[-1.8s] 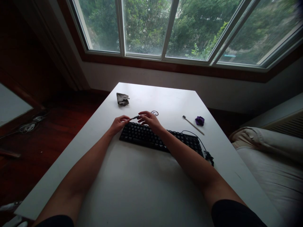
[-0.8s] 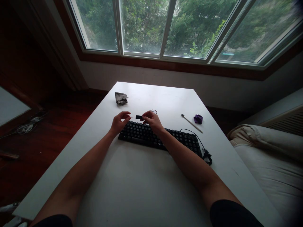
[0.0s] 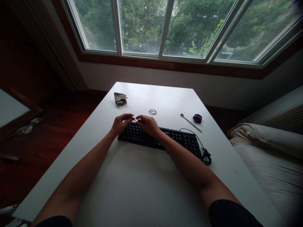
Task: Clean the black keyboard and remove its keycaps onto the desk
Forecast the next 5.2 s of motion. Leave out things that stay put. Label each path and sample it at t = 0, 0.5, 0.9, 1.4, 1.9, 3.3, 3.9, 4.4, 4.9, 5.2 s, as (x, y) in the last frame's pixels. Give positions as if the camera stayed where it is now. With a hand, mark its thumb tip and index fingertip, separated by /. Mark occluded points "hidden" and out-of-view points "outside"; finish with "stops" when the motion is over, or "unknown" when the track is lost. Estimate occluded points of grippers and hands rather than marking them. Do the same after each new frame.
black wire keycap puller: (139, 122) (135, 118) (132, 114) (127, 116) stops
left hand: (133, 120)/(133, 116) (128, 117)/(128, 116) (126, 118)/(127, 117) (122, 120)/(123, 120) stops
right hand: (137, 123)/(136, 119) (140, 120)/(138, 117) (134, 113)/(132, 113) (127, 114)/(127, 114) (126, 114)/(126, 114) (122, 116)/(124, 115) (122, 116)/(124, 116) (122, 115)/(124, 115) (122, 112)/(125, 115) (122, 118)/(123, 116)

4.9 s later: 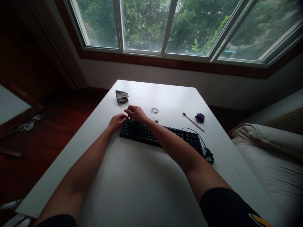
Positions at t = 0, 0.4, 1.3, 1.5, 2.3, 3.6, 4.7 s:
black wire keycap puller: (129, 115) (129, 115) (130, 113) (130, 113) (132, 113) (135, 113) (165, 135)
left hand: (126, 119)/(127, 118) (125, 120)/(127, 118) (128, 121)/(129, 119) (128, 120)/(129, 117) (128, 117)/(127, 116) (130, 118)/(131, 115) (131, 116)/(132, 114)
right hand: (125, 110)/(127, 113) (125, 116)/(126, 115) (129, 109)/(129, 109) (129, 110)/(130, 110) (130, 111)/(133, 109) (132, 114)/(132, 112) (166, 132)/(165, 130)

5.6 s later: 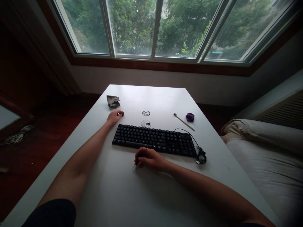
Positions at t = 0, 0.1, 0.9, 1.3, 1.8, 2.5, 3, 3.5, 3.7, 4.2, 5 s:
black wire keycap puller: (139, 161) (139, 161) (141, 161) (141, 161) (154, 147) (190, 120) hidden hidden hidden hidden (128, 124)
black keyboard: (153, 139) (153, 139) (153, 139) (153, 139) (153, 139) (153, 139) (153, 139) (153, 139) (153, 140) (149, 141) (142, 139)
toothbrush: (184, 122) (184, 122) (184, 122) (184, 122) (184, 122) (183, 121) (186, 116) stops
left hand: (122, 115)/(124, 113) (123, 113)/(124, 112) (123, 110)/(124, 107) (124, 110)/(125, 107) (123, 109)/(122, 105) (124, 123)/(126, 123) (122, 125)/(125, 124) (120, 125)/(122, 126) (120, 125)/(122, 127) (116, 125)/(118, 127) (113, 123)/(115, 124)
right hand: (138, 160)/(136, 158) (139, 159)/(137, 157) (140, 159)/(138, 157) (140, 158)/(138, 157) (153, 139)/(151, 143) (186, 120)/(193, 117) (188, 115)/(189, 113) (191, 116)/(192, 114) (190, 122)/(189, 123) (184, 134)/(184, 136) (127, 128)/(126, 123)

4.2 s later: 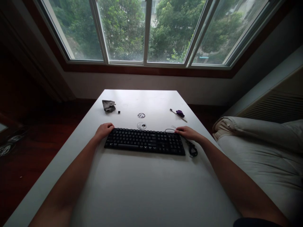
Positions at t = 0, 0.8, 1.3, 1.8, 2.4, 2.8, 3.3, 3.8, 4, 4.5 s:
black wire keycap puller: hidden (124, 126) (121, 124) (119, 121) (117, 120) (117, 122) (113, 122) stops
black keyboard: (144, 141) (138, 139) stops
left hand: (113, 127)/(114, 129) (109, 126)/(111, 127) (112, 125)/(114, 124) stops
right hand: (176, 131)/(176, 134) (123, 129)/(123, 124) (120, 125)/(119, 122) (119, 120)/(119, 119) (117, 118)/(117, 119) (117, 121)/(116, 122) (112, 122)/(112, 123) (111, 121)/(112, 123) stops

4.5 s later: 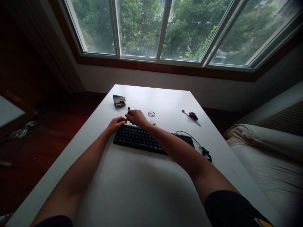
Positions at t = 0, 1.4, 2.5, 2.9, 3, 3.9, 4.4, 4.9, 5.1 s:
black wire keycap puller: (128, 118) (129, 119) (127, 120) (126, 121) (125, 121) (132, 114) (133, 107) stops
black keycap: hidden hidden hidden hidden hidden (129, 120) (132, 112) stops
left hand: (125, 122)/(127, 122) (124, 125)/(124, 125) stops
right hand: (126, 115)/(127, 118) (126, 121)/(126, 121) (126, 122)/(125, 122) (125, 124)/(125, 123) (125, 124)/(126, 123) (130, 117)/(131, 118) (132, 110)/(133, 110) stops

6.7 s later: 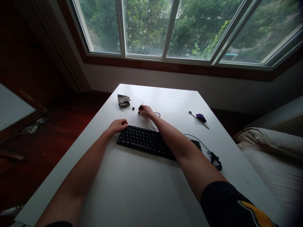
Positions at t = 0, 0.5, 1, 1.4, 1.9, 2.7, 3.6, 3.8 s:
black wire keycap puller: (141, 108) (141, 108) (140, 110) (139, 109) (132, 117) (131, 120) stops
left hand: (128, 126)/(127, 126) (127, 125)/(127, 126) (127, 125)/(127, 126) (128, 125)/(127, 125) (127, 120)/(125, 114) (128, 121)/(128, 121) stops
right hand: (140, 111)/(139, 110) (141, 111)/(138, 110) (140, 113)/(139, 111) (140, 114)/(140, 112) (141, 116)/(138, 115) (141, 118)/(138, 116) (137, 118)/(137, 115) (137, 118)/(137, 116)

